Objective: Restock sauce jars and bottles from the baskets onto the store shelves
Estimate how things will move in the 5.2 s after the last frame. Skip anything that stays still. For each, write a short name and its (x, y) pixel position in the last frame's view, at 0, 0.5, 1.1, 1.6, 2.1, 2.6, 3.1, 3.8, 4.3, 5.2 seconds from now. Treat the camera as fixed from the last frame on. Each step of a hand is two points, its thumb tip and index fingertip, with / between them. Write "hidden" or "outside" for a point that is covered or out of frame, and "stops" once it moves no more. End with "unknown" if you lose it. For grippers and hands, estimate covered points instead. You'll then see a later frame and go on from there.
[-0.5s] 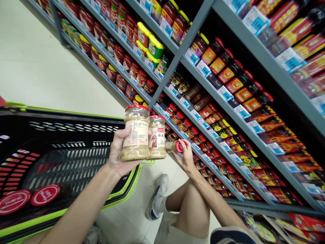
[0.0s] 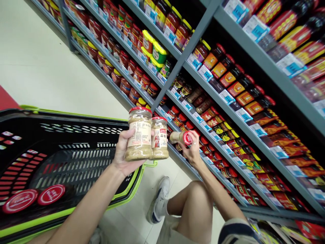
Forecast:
red-lidded garlic paste jar: (182, 138) (198, 100) (193, 98) (193, 94) stops
red-lidded garlic paste jar: hidden hidden hidden hidden hidden (197, 106) (187, 122) (199, 101) (199, 103) (196, 102)
right hand: (181, 141)/(189, 131) (195, 103)/(202, 94) (192, 102)/(203, 93) (200, 100)/(205, 99) (203, 103)/(208, 98) (193, 109)/(198, 100) (184, 128)/(194, 115) (200, 104)/(208, 90) (201, 102)/(207, 98) (199, 102)/(202, 99)

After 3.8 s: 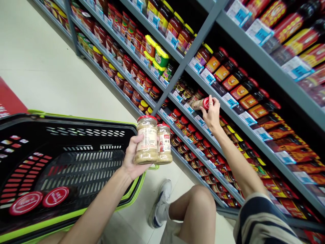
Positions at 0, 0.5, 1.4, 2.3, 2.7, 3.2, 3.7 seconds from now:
red-lidded garlic paste jar: (147, 140) (145, 140) (145, 141) (138, 137) (144, 140) (149, 142) (151, 143)
red-lidded garlic paste jar: (164, 144) (163, 144) (163, 143) (203, 110) (202, 107) stops
left hand: (144, 135)/(155, 135) (143, 134)/(154, 134) (142, 135)/(156, 138) (133, 130)/(148, 134) (143, 134)/(158, 138) (148, 136)/(161, 140) (150, 137)/(162, 143)
right hand: (202, 107)/(210, 94) (203, 106)/(210, 101) (201, 105)/(205, 102) (202, 113)/(208, 103) (201, 111)/(205, 103) (201, 104)/(206, 100) (201, 106)/(208, 100)

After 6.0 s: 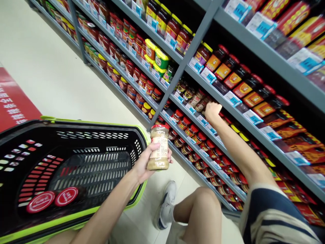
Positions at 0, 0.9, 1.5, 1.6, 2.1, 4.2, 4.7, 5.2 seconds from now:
red-lidded garlic paste jar: (158, 147) (174, 144) (204, 107) (204, 107) (201, 105) stops
red-lidded orange chili sauce jar: (68, 197) (68, 197) (68, 197) (68, 197) (68, 197) (90, 183) (128, 174) (129, 171)
left hand: (160, 144)/(167, 148) (174, 156)/(164, 145) stops
right hand: (208, 109)/(210, 107) (177, 143)/(175, 129) (203, 110)/(207, 100) (203, 108)/(208, 100) (201, 104)/(207, 97) (89, 198)/(93, 175) (139, 171)/(144, 160) (140, 165)/(145, 155)

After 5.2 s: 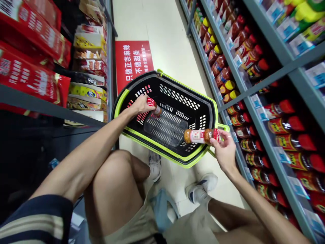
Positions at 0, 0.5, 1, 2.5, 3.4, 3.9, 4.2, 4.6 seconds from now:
red-lidded orange chili sauce jar: (202, 136) (236, 135) (249, 142) outside outside outside outside outside
red-lidded orange chili sauce jar: hidden (180, 99) (209, 113) (218, 121) (202, 122) (202, 124) (201, 126) (191, 127)
right hand: (210, 138)/(217, 131) (254, 131)/(235, 128) (268, 137)/(248, 132) outside outside outside outside outside

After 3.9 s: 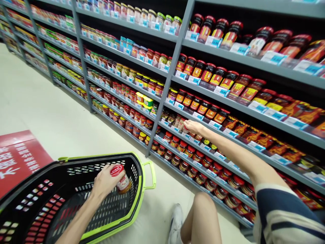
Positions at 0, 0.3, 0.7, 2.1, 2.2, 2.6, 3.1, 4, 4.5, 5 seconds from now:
red-lidded orange chili sauce jar: (121, 178) (121, 179) (118, 182) (121, 178) (121, 178) (123, 176) (127, 174) (130, 173) (132, 175) (133, 174)
left hand: (123, 170)/(120, 167) (123, 170)/(120, 168) (120, 172)/(119, 170) (124, 170)/(120, 168) (124, 170)/(120, 168) (126, 169)/(123, 164) (130, 168)/(126, 163) (133, 168)/(130, 163) (136, 169)/(133, 164) (137, 170)/(134, 161)

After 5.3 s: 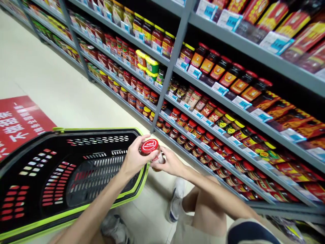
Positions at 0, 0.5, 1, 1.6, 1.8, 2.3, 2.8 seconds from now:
red-lidded orange chili sauce jar: (153, 150) (202, 106) (201, 102) (201, 101) (201, 101) (202, 105) (202, 104)
left hand: (155, 150)/(150, 135) (162, 136)/(161, 135) (161, 135)/(160, 133) (156, 135)/(155, 133) (158, 134)/(157, 132) (162, 135)/(160, 133) (162, 134)/(160, 133)
right hand: (150, 168)/(150, 150) (197, 107)/(204, 101) (196, 104)/(204, 99) (195, 104)/(209, 98) (196, 103)/(209, 97) (200, 102)/(208, 102) (201, 106)/(207, 98)

